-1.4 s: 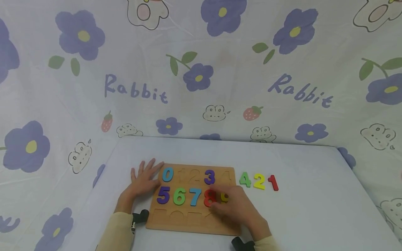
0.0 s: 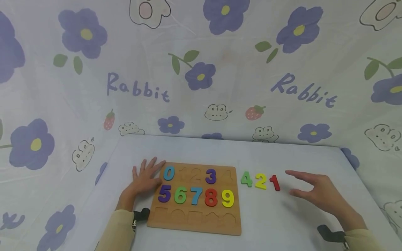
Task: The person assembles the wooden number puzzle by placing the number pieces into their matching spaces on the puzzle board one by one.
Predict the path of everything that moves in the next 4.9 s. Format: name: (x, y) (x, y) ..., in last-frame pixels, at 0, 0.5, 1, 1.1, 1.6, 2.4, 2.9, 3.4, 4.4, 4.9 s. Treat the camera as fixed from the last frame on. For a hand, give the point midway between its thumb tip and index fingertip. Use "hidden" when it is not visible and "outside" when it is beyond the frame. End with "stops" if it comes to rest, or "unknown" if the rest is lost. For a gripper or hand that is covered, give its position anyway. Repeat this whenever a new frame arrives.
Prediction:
red number 1 piece: (275, 183) (275, 183) (275, 182) (275, 182) (274, 178) (232, 165) (199, 160) (186, 168) (183, 173) (183, 174)
right hand: (282, 177) (274, 176) (270, 177) (270, 177) (270, 173) (232, 161) (202, 157) (189, 163) (185, 168) (197, 160)

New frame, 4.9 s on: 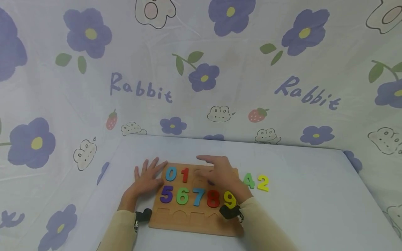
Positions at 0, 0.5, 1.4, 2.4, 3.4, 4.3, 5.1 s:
yellow number 2 piece: (264, 183) (264, 183) (264, 183) (263, 184) (258, 175) (218, 167) (200, 171)
right hand: (200, 161) (226, 162) (265, 175) (261, 178) (257, 170) (221, 162) (204, 166)

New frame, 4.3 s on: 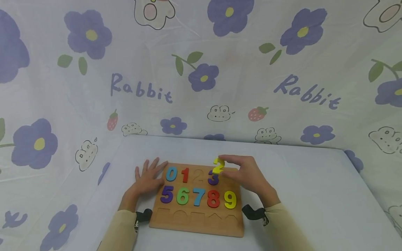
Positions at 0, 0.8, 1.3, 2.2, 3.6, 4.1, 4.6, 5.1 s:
yellow number 2 piece: (219, 166) (201, 170) (198, 175) stops
right hand: (221, 162) (204, 166) (201, 169) (209, 166) (255, 173) (252, 174) (249, 175) (247, 174)

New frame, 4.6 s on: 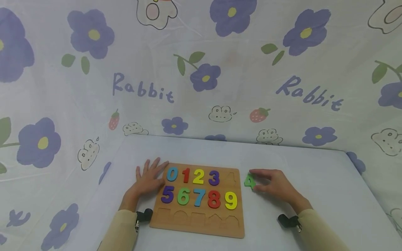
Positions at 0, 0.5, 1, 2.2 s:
green number 4 piece: (250, 182) (249, 180) (240, 175) hidden
right hand: (250, 175) (248, 174) (240, 169) unknown

